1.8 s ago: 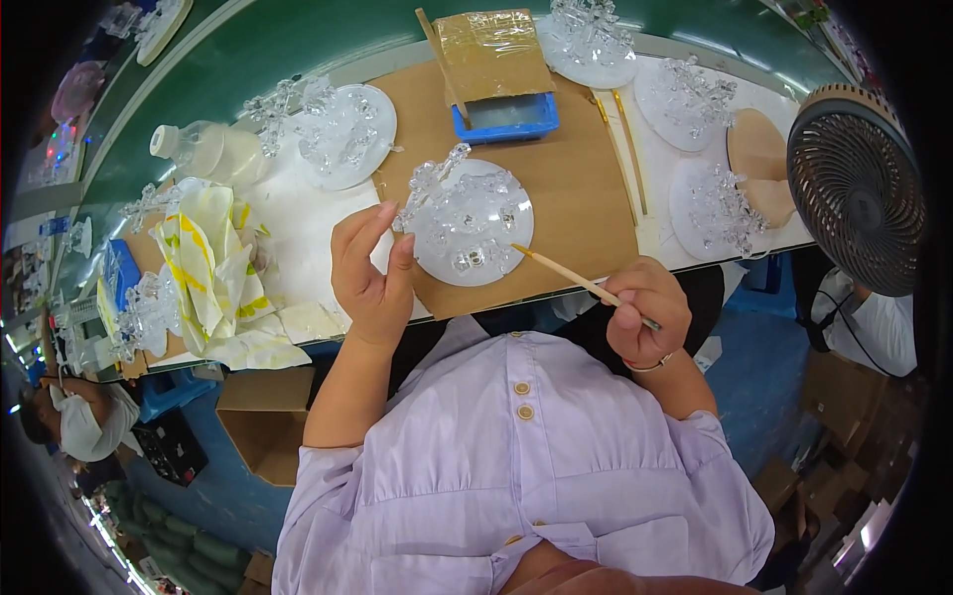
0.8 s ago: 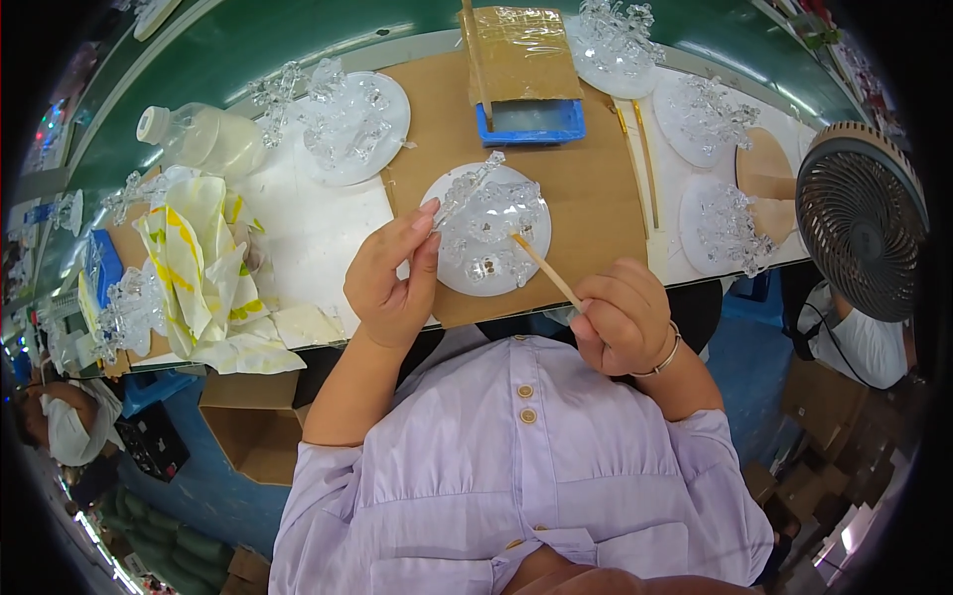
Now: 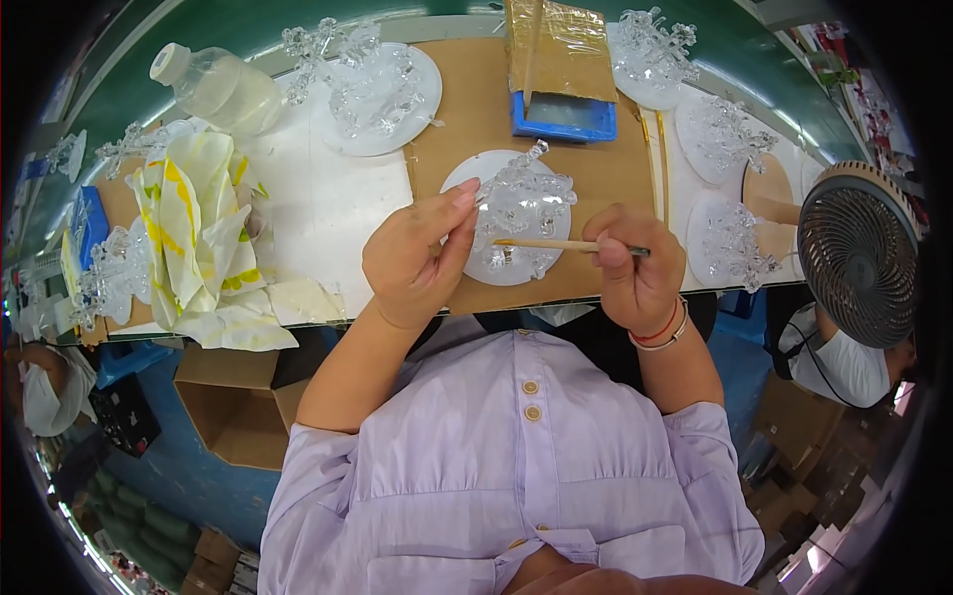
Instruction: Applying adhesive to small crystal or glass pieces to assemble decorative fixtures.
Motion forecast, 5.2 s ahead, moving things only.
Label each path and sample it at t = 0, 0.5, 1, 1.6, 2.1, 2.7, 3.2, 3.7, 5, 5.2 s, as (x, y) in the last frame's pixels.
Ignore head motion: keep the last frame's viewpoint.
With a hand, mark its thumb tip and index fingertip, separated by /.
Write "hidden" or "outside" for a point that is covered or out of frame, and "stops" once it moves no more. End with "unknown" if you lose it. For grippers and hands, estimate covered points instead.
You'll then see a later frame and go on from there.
wooden-handled glue brush: (572, 245) (579, 264) (525, 279) (578, 255) (602, 237) (542, 209) (528, 238) (520, 277) (646, 125) (653, 123)
right hand: (600, 242)/(605, 239) (590, 275)/(609, 269) (522, 333)/(558, 327) (580, 280)/(607, 272) (642, 263)/(643, 243) (537, 213)/(554, 204) (519, 221)/(544, 222) (516, 331)/(550, 326) (678, 121)/(674, 120) (688, 112)/(687, 119)

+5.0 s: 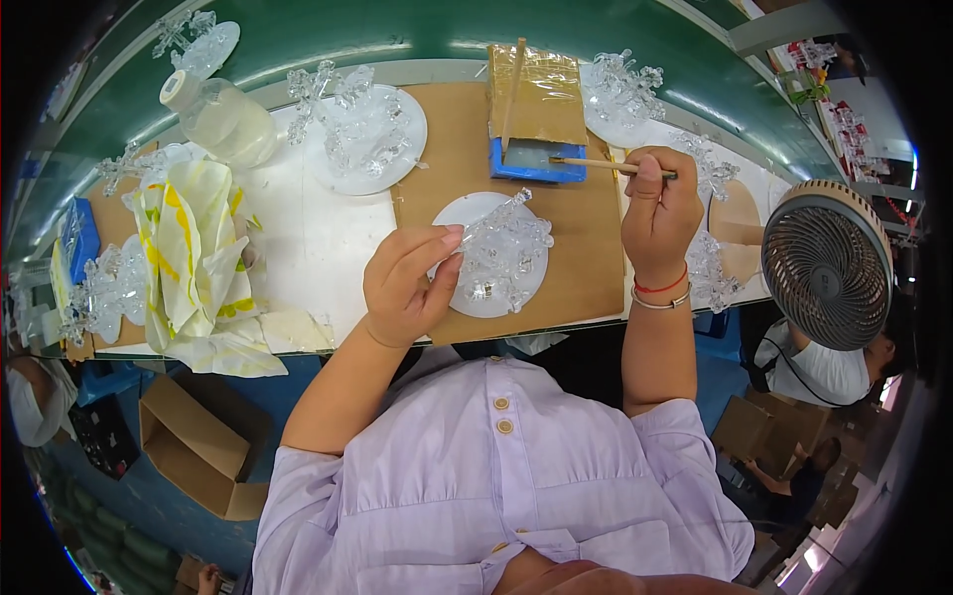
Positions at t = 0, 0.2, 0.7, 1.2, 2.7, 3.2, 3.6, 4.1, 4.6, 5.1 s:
wooden-handled glue brush: (612, 165) (619, 163) (645, 177) (629, 310) (502, 263) (527, 248) (528, 246) (518, 257) (536, 259) (540, 253)
crystal ornament on round base: (204, 48) (204, 48) (204, 48) (204, 48) (204, 48) (204, 48) (204, 48) (483, 0) outside (285, 280)
right hand: (641, 160)/(638, 159) (651, 152)/(650, 157) (709, 182)/(699, 187) (724, 364)/(717, 343) (492, 264)/(515, 258) (518, 246)/(540, 244) (530, 257)/(552, 257) (518, 277)/(538, 273) (537, 255)/(557, 258) (535, 245)/(552, 246)

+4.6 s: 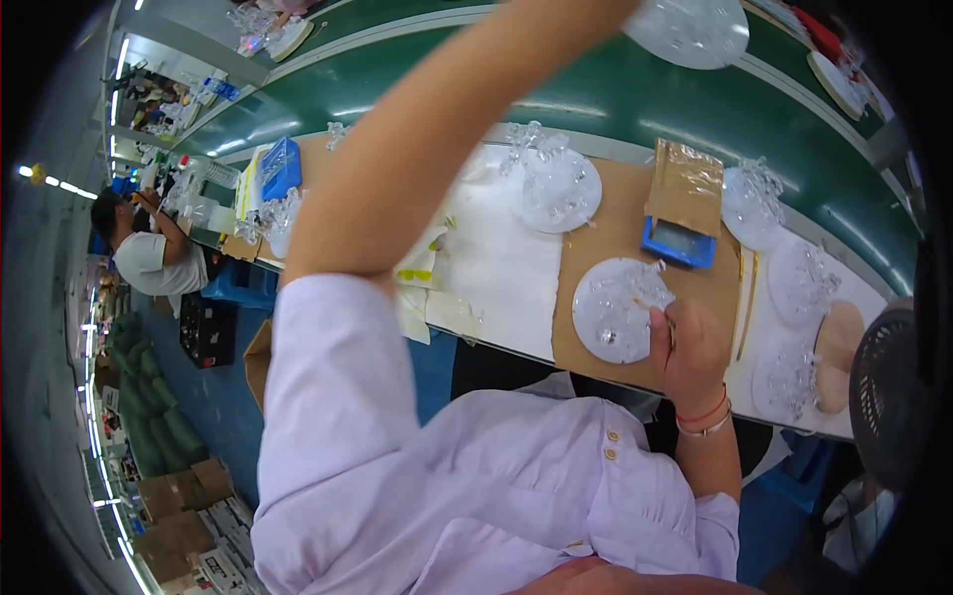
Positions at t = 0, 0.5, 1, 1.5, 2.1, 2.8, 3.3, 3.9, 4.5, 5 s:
wooden-handled glue brush: (652, 312) (655, 306) (659, 315) (665, 341) (660, 354) (682, 320) (700, 331) (704, 335) (698, 369) (754, 292)
crystal ornament on round base: (688, 25) (470, 257) (487, 252) stops
left hand: outside (416, 233)/(437, 214) (511, 290)/(518, 265) (603, 286)/(611, 274) (598, 286)/(607, 274) (597, 280)/(608, 270) (594, 280)/(603, 268) (583, 274)/(585, 261) (580, 268)/(581, 250) (563, 272)/(560, 259)
right hand: (654, 310)/(668, 317) (653, 299)/(665, 304) (664, 321)/(677, 323) (674, 344)/(681, 345) (665, 361)/(675, 364) (681, 320)/(692, 319) (708, 336)/(717, 335) (710, 341)/(719, 338) (703, 375)/(711, 377) (772, 307)/(781, 299)

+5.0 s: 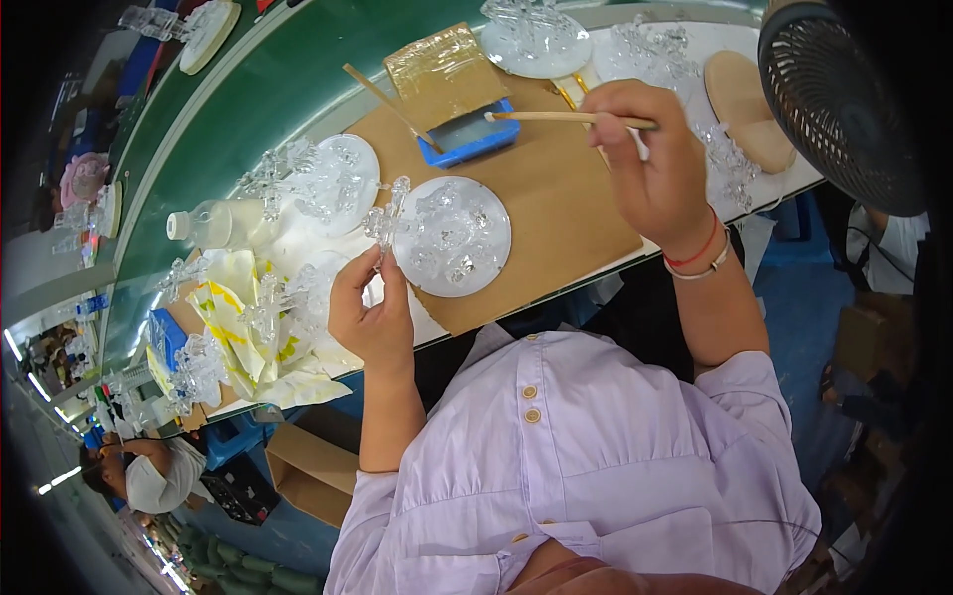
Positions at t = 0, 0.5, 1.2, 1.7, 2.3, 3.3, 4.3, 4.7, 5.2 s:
wooden-handled glue brush: (569, 118) (526, 104) (567, 240) (558, 237) (553, 242) (597, 234) (576, 239) (574, 254) (595, 250)
crystal ornament on round base: (448, 235) (445, 232) (449, 232) (451, 231) (450, 231) (456, 249) (477, 256) stops
left hand: (388, 257)/(374, 249) (400, 262)/(383, 249) (392, 258)/(376, 246) (389, 259)/(372, 245) (383, 254)/(347, 229) (388, 243)/(380, 216) (410, 268)/(391, 241) (408, 270)/(390, 239) (420, 279)/(397, 253)
right hand: (606, 115)/(610, 97) (540, 97)/(547, 86) (587, 243)/(592, 231) (570, 238)/(580, 231) (567, 244)/(574, 239) (632, 237)/(635, 227) (592, 243)/(598, 236) (593, 256)/(600, 252) (616, 256)/(622, 244)

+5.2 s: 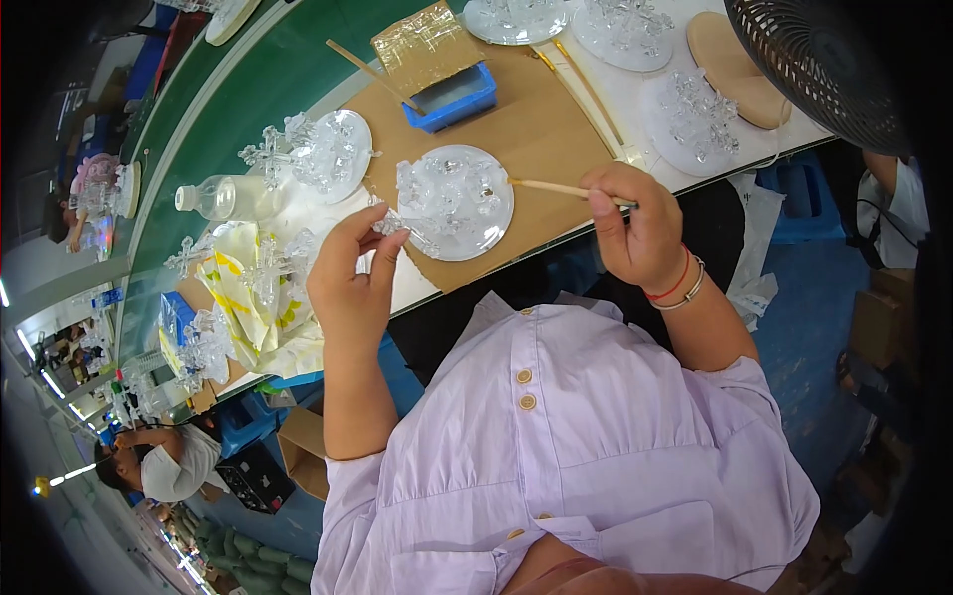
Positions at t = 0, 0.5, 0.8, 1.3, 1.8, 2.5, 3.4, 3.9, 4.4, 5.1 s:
wooden-handled glue brush: (570, 190) (564, 179) (554, 194) (556, 184) (556, 210) (560, 213) (593, 175) (483, 59) (576, 104) (535, 169)
left hand: (405, 233)/(382, 209) (443, 244)/(413, 232) (442, 243)/(410, 233) (435, 251)/(406, 231) (434, 248)/(416, 231) (435, 249)/(419, 238) (448, 240)/(425, 234) (436, 242)/(408, 217) (429, 252)/(421, 225) (431, 251)/(422, 227)
right hand: (593, 196)/(597, 183) (582, 185)/(589, 171) (572, 198)/(577, 188) (574, 184)/(580, 180) (572, 207)/(576, 205) (575, 213)/(579, 212) (625, 163)/(621, 162) (481, 46)/(488, 36) (631, 86)/(633, 82) (554, 161)/(557, 151)

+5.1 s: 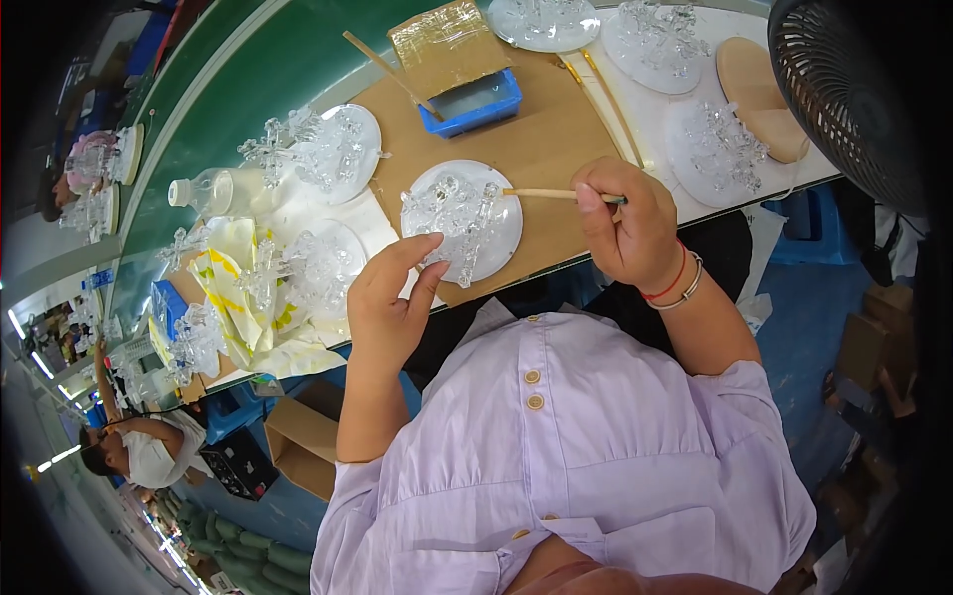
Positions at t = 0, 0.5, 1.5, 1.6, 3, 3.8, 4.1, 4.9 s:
wooden-handled glue brush: (561, 193) (558, 205) (567, 201) (565, 196) (583, 203) (593, 230) (584, 251) (601, 242)
crystal ornament on round base: (462, 222) (463, 222) (468, 223) (469, 223) (483, 221) (493, 223) stops
left hand: (442, 263)/(435, 240) (445, 262)/(435, 239) (453, 256)/(449, 244) (455, 253)/(451, 245) (464, 265)/(464, 237) (484, 260)/(480, 231) stops
right hand: (582, 188)/(586, 178) (581, 203)/(588, 196) (590, 200)/(592, 193) (588, 193)/(591, 188) (601, 202)/(608, 199) (607, 232)/(613, 231) (594, 249)/(602, 248) (614, 238)/(620, 234)

